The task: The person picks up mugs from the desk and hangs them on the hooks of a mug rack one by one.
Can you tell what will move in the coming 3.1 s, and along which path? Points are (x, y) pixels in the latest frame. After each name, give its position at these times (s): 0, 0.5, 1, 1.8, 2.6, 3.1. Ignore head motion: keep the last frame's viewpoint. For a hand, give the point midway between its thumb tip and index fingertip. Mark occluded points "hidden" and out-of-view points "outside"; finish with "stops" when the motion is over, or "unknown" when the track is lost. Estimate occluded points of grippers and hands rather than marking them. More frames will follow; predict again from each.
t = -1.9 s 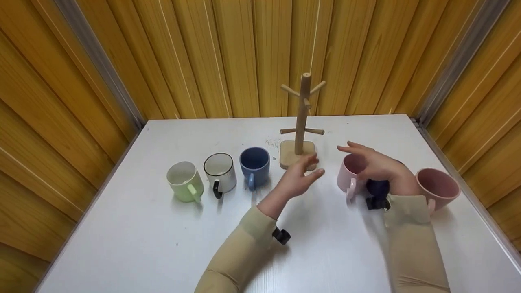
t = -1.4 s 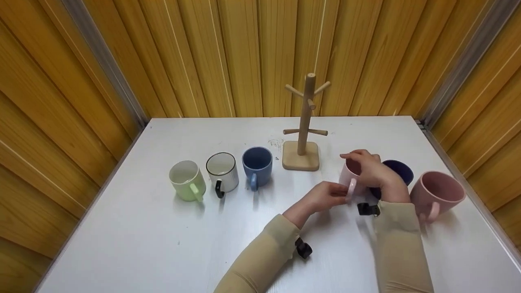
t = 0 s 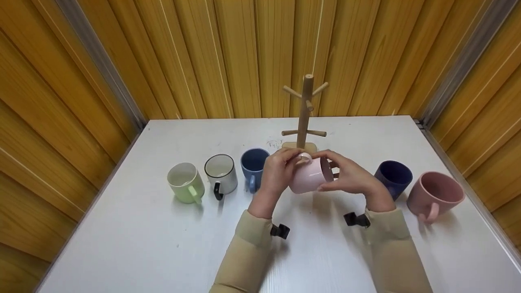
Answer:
small pale pink mug: (310, 175) (306, 160) (295, 147) (296, 149) (285, 146) (295, 147)
left hand: (308, 156) (292, 155) (284, 151) (296, 153) (295, 148) (292, 139)
right hand: (319, 174) (314, 162) (306, 148) (305, 151) (324, 139) (324, 141)

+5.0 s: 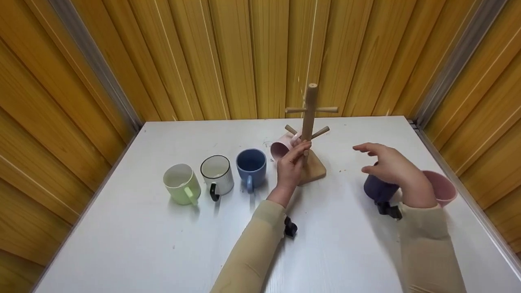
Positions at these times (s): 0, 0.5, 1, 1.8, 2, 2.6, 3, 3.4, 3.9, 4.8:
navy blue mug: (379, 188) (379, 183) (375, 183) (333, 178) (327, 177) (316, 169) (311, 166) (307, 165) (306, 164) (314, 163)
left hand: (314, 150) (313, 151) (314, 150) (311, 173) (318, 182) (307, 173) (304, 170) (301, 170) (297, 161) (315, 153)
right hand: (362, 161) (390, 176) (382, 182) (346, 174) (340, 170) (329, 162) (326, 159) (323, 160) (321, 161) (331, 132)

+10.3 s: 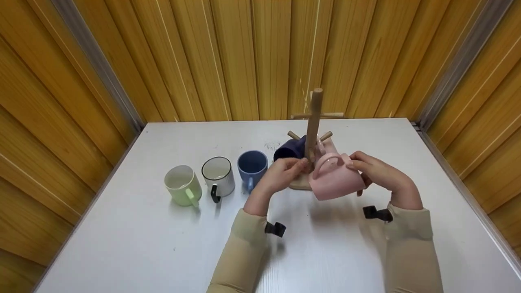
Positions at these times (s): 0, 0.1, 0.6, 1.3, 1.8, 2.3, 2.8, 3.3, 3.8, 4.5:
large dusty pink mug: (336, 177) (332, 175) (321, 175) (316, 175) (312, 175) (311, 175) (311, 175) (309, 175) (309, 175) hidden
medium blue mug: (252, 169) (252, 169) (252, 169) (252, 169) (252, 169) (254, 168) (255, 167) (257, 169) (274, 176) (295, 179)
left hand: (313, 167) (317, 176) (310, 183) (305, 183) (295, 184) (258, 189) (252, 180) (250, 165) (266, 170) (286, 176)
right hand: (350, 167) (346, 166) (335, 168) (332, 172) (331, 175) (331, 175) (331, 176) (334, 169) (308, 169) (304, 184)

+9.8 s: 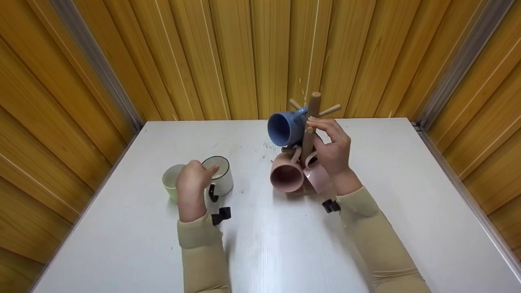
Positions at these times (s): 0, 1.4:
white mug with black rim: (220, 176) (228, 167)
left hand: (218, 176) (222, 162)

